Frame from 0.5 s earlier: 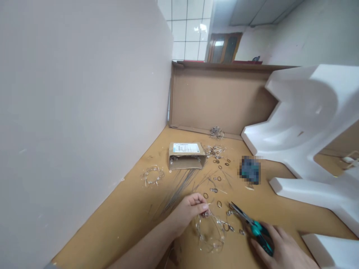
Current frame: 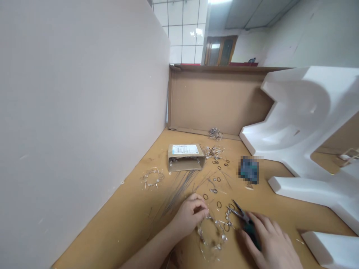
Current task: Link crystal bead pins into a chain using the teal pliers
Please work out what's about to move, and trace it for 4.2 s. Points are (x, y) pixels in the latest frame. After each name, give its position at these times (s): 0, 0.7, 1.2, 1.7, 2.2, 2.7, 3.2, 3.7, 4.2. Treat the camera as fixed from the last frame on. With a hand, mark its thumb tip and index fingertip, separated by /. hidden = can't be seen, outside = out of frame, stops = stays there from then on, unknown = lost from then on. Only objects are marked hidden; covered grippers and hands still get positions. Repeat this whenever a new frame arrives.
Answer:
crystal bead chain loop: (211, 236) (211, 241) (209, 242) (208, 238) (214, 227) (215, 223) (213, 224) (219, 231) (216, 228)
left hand: (209, 211)/(209, 215) (207, 215)/(210, 219) (208, 220)/(210, 221) (206, 218)/(208, 220) (208, 207)/(206, 212) (207, 207)/(206, 206) (207, 207)/(206, 211) (207, 203)/(204, 210) (207, 213)/(209, 215)
right hand: (243, 229)/(245, 215) (216, 218)/(212, 220) (216, 222)/(207, 214) (212, 227)/(207, 211) (212, 238)/(215, 200) (214, 230)/(216, 201) (214, 230)/(216, 200) (232, 208)/(216, 201) (217, 217)/(212, 211)

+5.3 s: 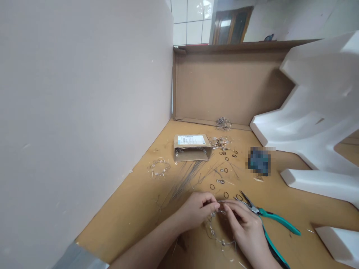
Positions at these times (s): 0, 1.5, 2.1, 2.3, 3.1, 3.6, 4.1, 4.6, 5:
crystal bead chain loop: (220, 226) (219, 224) (218, 222) (218, 226) (214, 225) (222, 226) (226, 227) (228, 222) (228, 224)
left hand: (218, 206)/(217, 212) (212, 211)/(218, 204) (211, 210)/(220, 198) (211, 211)/(216, 194) (207, 207)/(208, 208) (228, 251)/(227, 195) outside/(219, 184) (228, 265)/(220, 186) (235, 256)/(232, 211)
right hand: (225, 208)/(221, 208) (224, 209)/(219, 204) (227, 204)/(224, 205) (224, 205)/(222, 205) (224, 208)/(220, 203) (228, 207)/(225, 211) (235, 199)/(235, 210) (236, 200)/(233, 208) (236, 206)/(232, 210)

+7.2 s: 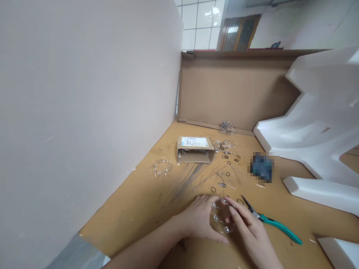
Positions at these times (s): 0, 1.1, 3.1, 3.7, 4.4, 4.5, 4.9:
crystal bead chain loop: (222, 217) (213, 218) stops
thin metal pin: hidden hidden hidden (221, 169) (214, 181) (214, 181) (213, 184)
left hand: (228, 247)/(225, 205) (210, 190)/(207, 189) (203, 180)/(201, 182) (215, 177)/(218, 182) (218, 181)/(212, 180) (217, 182)/(211, 180) (216, 185)/(210, 184)
right hand: (230, 209)/(223, 198) (238, 194)/(235, 192) (225, 171)/(226, 166) (217, 177)/(216, 172) (213, 180)/(217, 182) (213, 182)/(217, 183) (213, 188)/(217, 189)

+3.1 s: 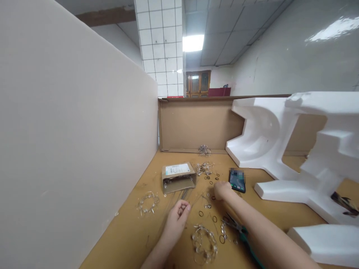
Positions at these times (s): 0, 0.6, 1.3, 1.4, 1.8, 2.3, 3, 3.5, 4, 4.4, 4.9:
thin metal pin: hidden (204, 190) (198, 203) (198, 203) (198, 206) (199, 208) (203, 217) (202, 216) (200, 214) (201, 218) (197, 212)
left hand: (191, 205)/(190, 209) (201, 199)/(204, 204) (201, 201)/(197, 202) (200, 201)/(196, 203) (200, 205)/(196, 206) (199, 206)/(196, 208) (203, 211)/(201, 217) (202, 213)/(200, 215) (199, 213)/(197, 216) (199, 210)/(197, 215) (195, 209)/(194, 213)
right hand: (210, 192)/(211, 187) (202, 199)/(201, 195) (198, 201)/(202, 203) (198, 203)/(202, 204) (198, 208)/(203, 209) (200, 211)/(202, 212) (200, 215)/(203, 207) (200, 219)/(200, 204) (224, 233)/(215, 214) (264, 257)/(249, 230) unknown

